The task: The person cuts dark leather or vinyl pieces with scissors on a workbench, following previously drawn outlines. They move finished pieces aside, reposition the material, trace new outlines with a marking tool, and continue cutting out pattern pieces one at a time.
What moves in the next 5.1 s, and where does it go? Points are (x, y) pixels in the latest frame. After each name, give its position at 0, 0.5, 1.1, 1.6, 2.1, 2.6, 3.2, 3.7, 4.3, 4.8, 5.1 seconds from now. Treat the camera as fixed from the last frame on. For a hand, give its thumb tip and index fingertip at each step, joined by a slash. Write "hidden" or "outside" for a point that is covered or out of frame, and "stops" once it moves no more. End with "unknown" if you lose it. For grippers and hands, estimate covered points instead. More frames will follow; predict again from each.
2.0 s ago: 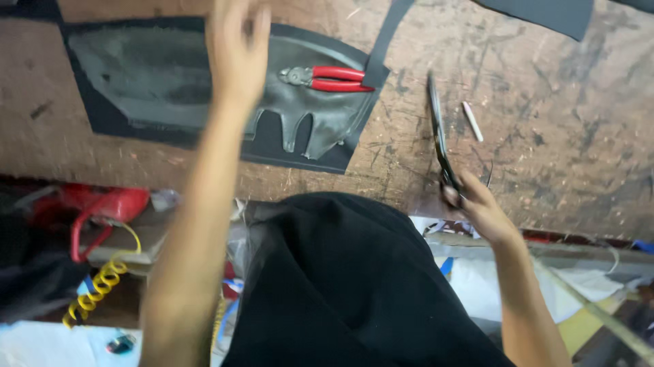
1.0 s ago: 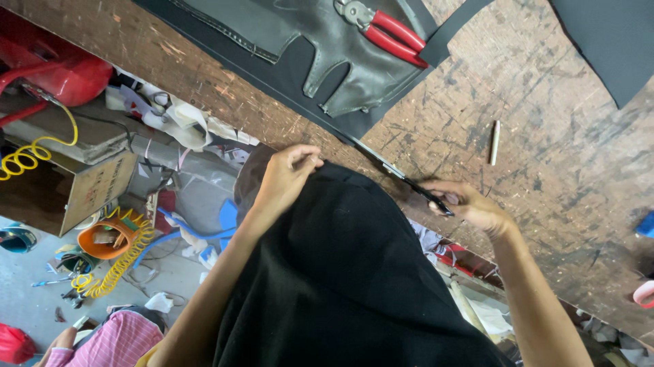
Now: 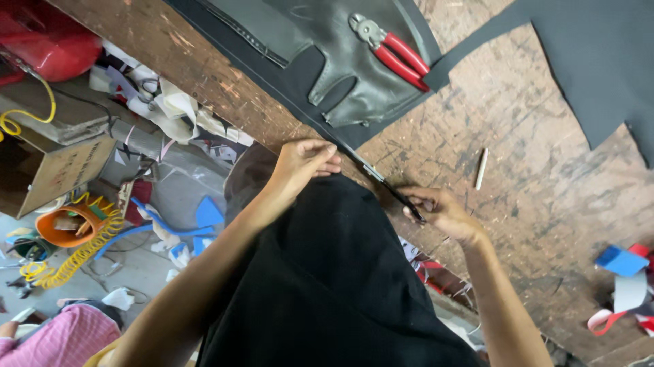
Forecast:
black-handled scissors: (376, 175) (361, 156) (339, 138) (327, 128) (310, 111) (292, 95) (271, 77) (258, 64) (242, 50) (217, 30) (207, 27)
thin dark vinyl strip: hidden hidden hidden hidden hidden hidden (306, 116) (310, 127) stops
left hand: (330, 148)/(334, 150) (328, 145)/(332, 151) (327, 145)/(332, 150) (330, 149)/(335, 152) (333, 155)/(339, 154) (336, 156)/(341, 159) (336, 160)/(340, 163) (337, 162)/(336, 169) (335, 165)/(335, 170) (339, 167)/(336, 165) (339, 166)/(337, 165)
right hand: (412, 214)/(396, 190) (393, 194)/(381, 174) (367, 174)/(360, 157) (347, 163)/(340, 151) (328, 145)/(322, 135) (311, 129)/(305, 121) (290, 110)/(284, 104) (274, 98)/(268, 92) (258, 81)/(251, 73) (232, 67)/(228, 60) (223, 61)/(218, 54)

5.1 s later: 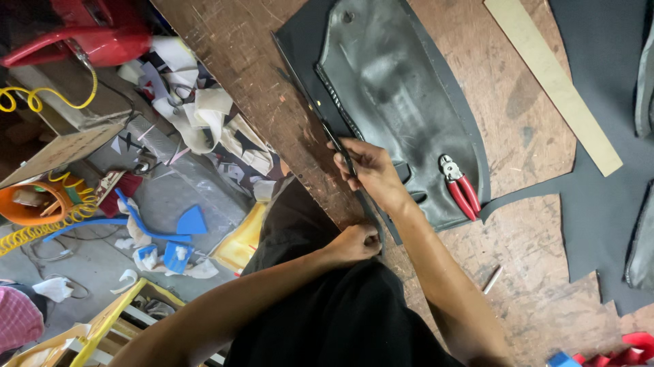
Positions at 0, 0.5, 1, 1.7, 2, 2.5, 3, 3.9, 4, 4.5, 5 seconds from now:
black-handled scissors: (322, 116) (340, 147) (327, 120) (324, 202) (380, 191) (460, 241) (453, 252) (474, 257) stops
grey leather pattern template: (393, 104) (393, 104) (393, 104) (393, 104) (393, 104) (393, 104) (387, 101) outside outside outside outside
red-handled pliers: (459, 187) (459, 187) (459, 187) (459, 187) (459, 187) (459, 187) (459, 187) (516, 105) (525, 94) (511, 90) (511, 90)
white marking stick: (493, 279) (493, 279) (493, 279) (493, 279) (493, 279) (493, 279) (493, 279) (493, 279) (493, 279) (509, 276) (498, 274)
dark vinyl cut panel: (335, 114) (335, 114) (335, 114) (335, 114) (335, 114) (335, 114) (335, 114) (335, 114) (335, 114) (355, 112) (351, 113)
thin dark vinyl strip: (365, 206) (372, 215) (366, 204) (286, 186) (248, 177) hidden hidden hidden hidden hidden hidden
left hand: (383, 246)/(379, 243) (383, 246)/(380, 243) (385, 246)/(381, 241) (367, 238)/(370, 225) (206, 191)/(206, 184) (211, 111)/(201, 77) (411, 87)/(449, 59) outside outside (367, 192)/(396, 185) (383, 206)/(418, 194)
right hand: (338, 156)/(329, 145) (358, 186)/(347, 176) (342, 160)/(334, 150) (333, 212)/(323, 194) (398, 224)/(390, 207) (441, 258)/(444, 247) (415, 261)/(432, 266) (489, 278)/(495, 282) (487, 278)/(490, 282) (501, 266)/(505, 270) (494, 271)/(503, 270)

